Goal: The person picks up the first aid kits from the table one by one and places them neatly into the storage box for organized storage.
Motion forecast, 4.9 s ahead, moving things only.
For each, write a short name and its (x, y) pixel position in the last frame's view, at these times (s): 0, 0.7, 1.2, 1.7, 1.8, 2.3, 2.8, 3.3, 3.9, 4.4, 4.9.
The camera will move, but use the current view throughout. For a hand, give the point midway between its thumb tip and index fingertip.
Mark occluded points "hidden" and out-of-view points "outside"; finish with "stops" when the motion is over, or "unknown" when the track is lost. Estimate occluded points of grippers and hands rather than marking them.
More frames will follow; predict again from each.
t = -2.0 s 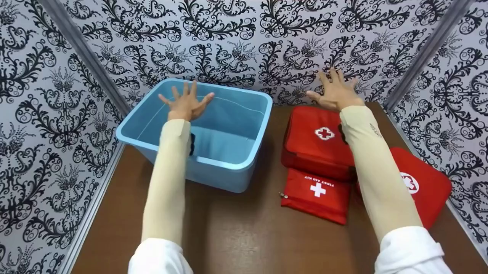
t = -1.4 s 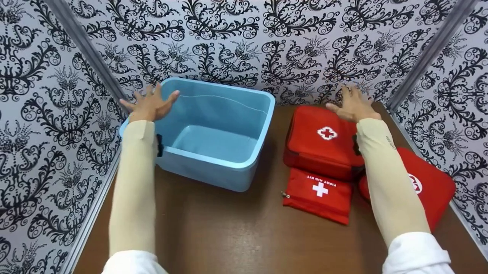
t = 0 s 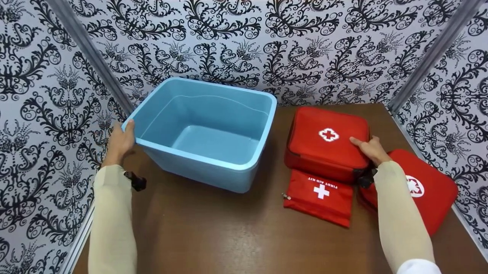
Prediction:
boxy red fabric first aid kit: (327, 142) (327, 142) (327, 142) (325, 141) (325, 140) (321, 139) (320, 138) (321, 140) (331, 130) (343, 120) (349, 108)
right hand: (363, 138) (357, 146) (354, 146) (353, 144) (352, 144) (352, 144) (353, 141) (358, 144) (371, 138) (385, 132) (397, 121)

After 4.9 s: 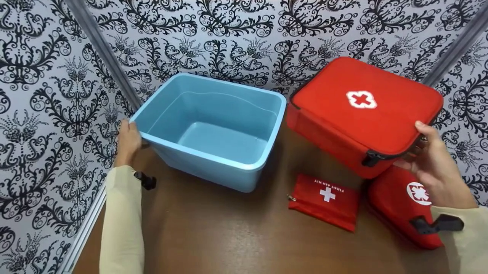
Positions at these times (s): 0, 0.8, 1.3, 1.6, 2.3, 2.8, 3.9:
boxy red fabric first aid kit: (361, 111) (320, 99) (289, 101) (275, 105) (246, 103) (229, 105) (211, 114)
right hand: (412, 127) (372, 111) (338, 113) (321, 114) (288, 100) (266, 100) (240, 108)

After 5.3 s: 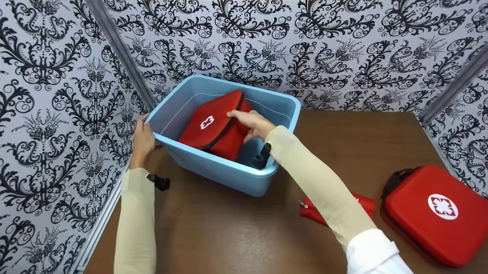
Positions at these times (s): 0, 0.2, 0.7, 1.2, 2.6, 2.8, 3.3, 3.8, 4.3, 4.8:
right hand: (234, 119) (232, 119) (233, 122) (234, 125) (239, 144) (240, 141) (238, 153) (237, 138) (235, 125) (241, 112)

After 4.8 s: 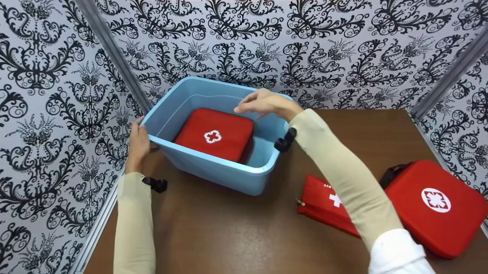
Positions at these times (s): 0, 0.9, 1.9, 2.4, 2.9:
right hand: (237, 112) (271, 127) (339, 142) (362, 154) (390, 161)

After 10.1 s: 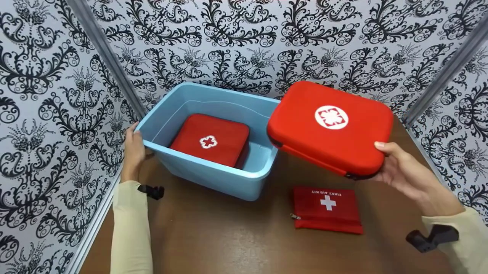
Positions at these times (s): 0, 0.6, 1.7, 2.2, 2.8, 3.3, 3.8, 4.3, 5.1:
red hard-shell first aid case with round logo: (331, 126) (299, 115) (249, 114) (231, 117) (216, 120) (210, 122) (206, 127) (203, 129) (200, 130)
right hand: (372, 143) (336, 132) (280, 123) (262, 123) (244, 123) (234, 124) (226, 130) (221, 131) (222, 135)

